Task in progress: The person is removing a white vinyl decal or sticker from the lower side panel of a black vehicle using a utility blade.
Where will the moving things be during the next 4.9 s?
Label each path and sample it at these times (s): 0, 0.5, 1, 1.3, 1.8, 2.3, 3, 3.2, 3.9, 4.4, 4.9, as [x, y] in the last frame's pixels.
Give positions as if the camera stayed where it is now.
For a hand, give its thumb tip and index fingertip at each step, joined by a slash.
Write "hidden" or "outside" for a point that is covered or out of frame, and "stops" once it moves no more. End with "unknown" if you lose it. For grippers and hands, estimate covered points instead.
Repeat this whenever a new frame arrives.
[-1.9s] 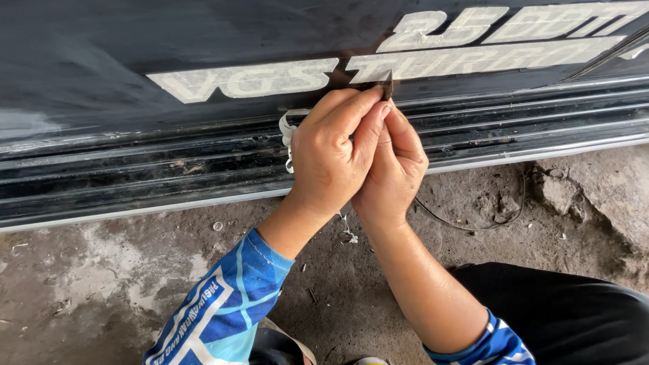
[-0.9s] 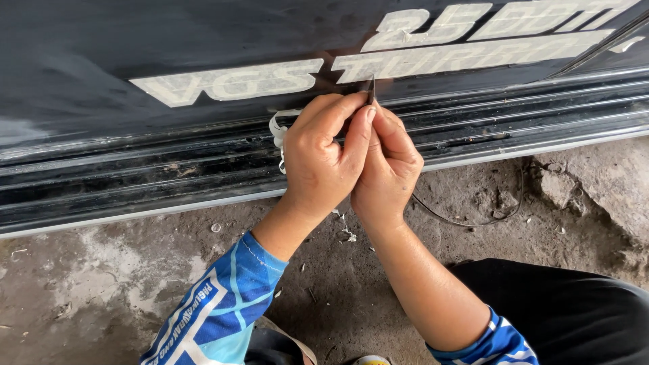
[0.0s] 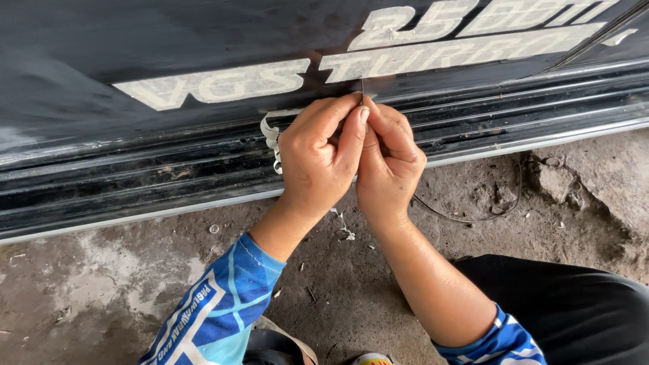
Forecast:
metal utility blade: [362, 92] [358, 93] [367, 101] [361, 96] [362, 99] [368, 104] [373, 109] [377, 112] [373, 124] [370, 95] [369, 91]
small white decal scrap: hidden hidden hidden hidden hidden hidden [357, 82] [362, 84] [354, 119] hidden hidden
left hand: [363, 109]/[361, 95] [361, 109]/[361, 94] [361, 121]/[353, 94] [354, 122]/[346, 81] [362, 127]/[350, 79] [357, 131]/[341, 81] [370, 139]/[362, 86] [374, 142]/[364, 94] [346, 122]/[341, 121] [333, 134]/[326, 139] [336, 127]/[339, 108]
right hand: [363, 121]/[363, 103] [363, 122]/[365, 102] [375, 120]/[374, 102] [367, 115]/[366, 96] [368, 112]/[365, 97] [375, 119]/[370, 105] [380, 126]/[374, 110] [383, 128]/[377, 113] [397, 127]/[384, 115] [390, 97]/[386, 78] [384, 104]/[384, 90]

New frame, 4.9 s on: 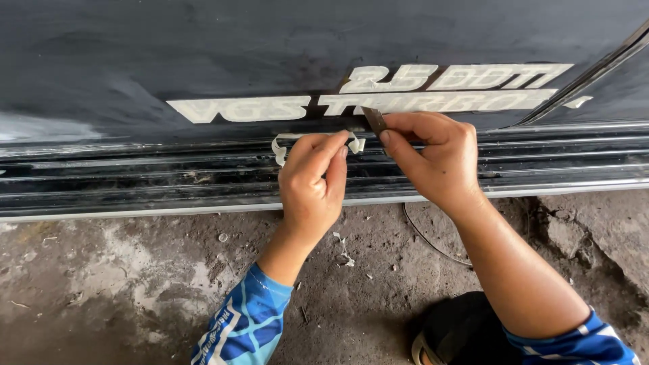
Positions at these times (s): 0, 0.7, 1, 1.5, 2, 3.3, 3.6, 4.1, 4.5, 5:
metal utility blade: [374, 120] [372, 118] [372, 117] [371, 121] [370, 126] [374, 151] [374, 154] [400, 143] [389, 157] [400, 143]
left hand: [341, 146]/[344, 131] [343, 156]/[350, 107] [342, 158]/[353, 106] [343, 157]/[353, 109] [346, 156]/[354, 113] [351, 153]/[345, 121] [359, 166]/[358, 154] [348, 148]/[345, 155] [372, 170]/[371, 160] [359, 155]/[363, 144]
right hand: [387, 132]/[387, 120] [384, 130]/[385, 118] [384, 130]/[386, 121] [385, 130]/[385, 122] [384, 134]/[383, 126] [396, 147]/[389, 138] [399, 152]/[388, 145] [418, 139]/[408, 137] [416, 154]/[406, 146] [422, 142]/[414, 134]

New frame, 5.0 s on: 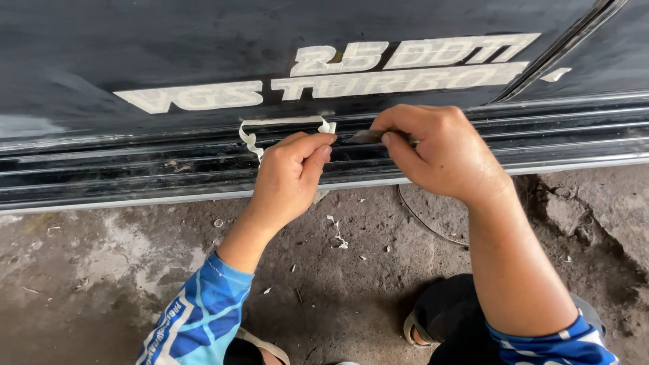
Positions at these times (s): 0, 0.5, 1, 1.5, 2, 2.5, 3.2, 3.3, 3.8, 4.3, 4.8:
metal utility blade: [368, 136] [359, 136] [342, 149] [347, 146] [352, 154] [344, 157] [350, 164] [346, 171] [362, 163] [407, 134] [407, 132]
left hand: [329, 149]/[333, 138] [356, 152]/[349, 151] [335, 157]/[326, 159] [327, 153]/[318, 151] [208, 158]/[206, 158] [174, 181]/[178, 185] [197, 166]/[196, 173] [195, 168]/[196, 167] [201, 172]/[196, 187] [200, 164]/[202, 182] [201, 168]/[202, 183]
right hand: [390, 134]/[383, 126] [372, 143]/[374, 131] [343, 152]/[345, 97] [343, 155]/[353, 98] [348, 160]/[356, 109] [343, 164]/[342, 119] [338, 166]/[349, 121] [327, 175]/[351, 123] [345, 158]/[379, 106] [385, 113]/[393, 116] [379, 113]/[393, 121]

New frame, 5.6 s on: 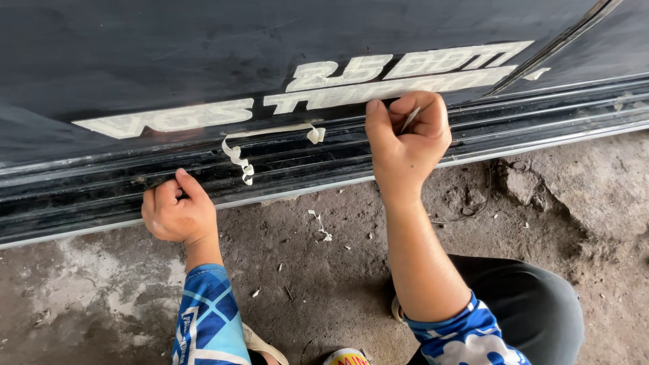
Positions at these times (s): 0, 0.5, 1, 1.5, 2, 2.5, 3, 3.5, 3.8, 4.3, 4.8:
metal utility blade: [411, 119] [418, 112] [416, 109] [416, 111] [391, 136] [367, 153] [375, 130] [370, 115] [368, 111] [366, 109] [364, 108]
right hand: [374, 104]/[394, 112] [377, 102]/[392, 122] [372, 99]/[390, 120] [375, 102]/[390, 121] [362, 133]/[374, 127] [363, 125]/[374, 95] [354, 143]/[375, 112] [364, 124]/[379, 125] [361, 119]/[376, 125] [359, 117]/[374, 122] [354, 115]/[369, 125]

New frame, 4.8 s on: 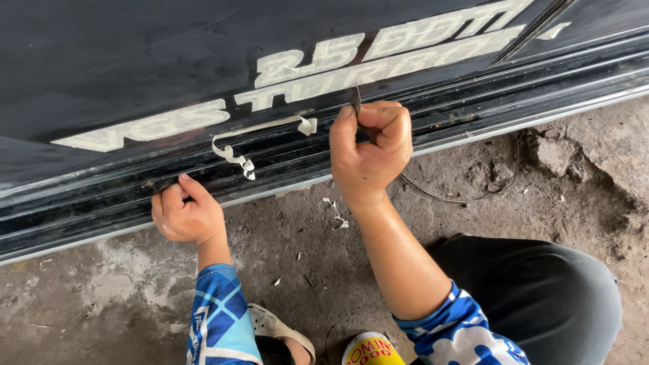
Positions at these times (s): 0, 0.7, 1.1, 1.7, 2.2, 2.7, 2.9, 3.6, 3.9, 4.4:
metal utility blade: [356, 99] [353, 101] [367, 109] [366, 100] [366, 99] [366, 98] [368, 98] [377, 94] [372, 90] [369, 87]
left hand: [183, 175]/[190, 196] [182, 174]/[190, 195] [181, 176]/[188, 194] [179, 175]/[186, 195] [178, 176]/[186, 195] [179, 176]/[185, 195] [178, 177]/[186, 196] [175, 184]/[176, 184] [262, 172]/[251, 182] [366, 144]/[357, 81]
right hand: [346, 108]/[363, 118] [342, 108]/[359, 119] [375, 114]/[386, 119] [373, 104]/[383, 108] [373, 100]/[383, 107] [372, 100]/[384, 113] [374, 100]/[385, 115] [379, 95]/[394, 101] [378, 97]/[387, 93] [376, 95]/[385, 90]

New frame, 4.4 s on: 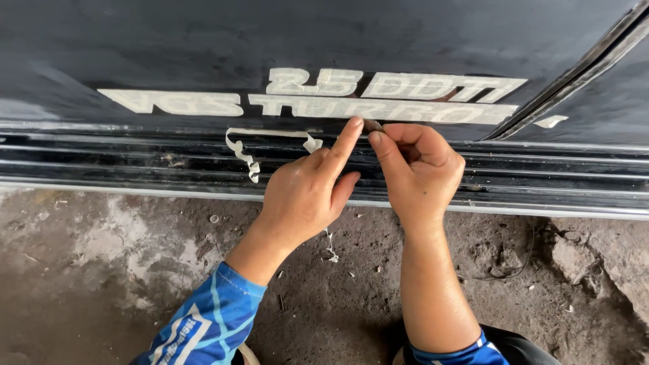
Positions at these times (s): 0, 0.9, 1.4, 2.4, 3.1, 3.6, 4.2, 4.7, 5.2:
metal utility blade: [372, 126] [361, 165] [376, 173] [413, 168] [444, 157] [447, 158] [445, 159] [445, 157] [433, 159]
left hand: [357, 176]/[356, 116] [350, 166]/[341, 162] [348, 181]/[327, 174] [370, 196]/[348, 196] [385, 169]/[384, 110] [321, 131]/[377, 108] [362, 156]/[368, 103] [309, 143]/[308, 101] [353, 167]/[374, 102]
right hand: [377, 134]/[387, 133] [366, 171]/[374, 165] [387, 176]/[397, 169] [399, 156]/[413, 173] [421, 149]/[420, 141] [422, 150]/[423, 142] [419, 151]/[420, 144] [419, 147]/[420, 140] [410, 150]/[411, 143]

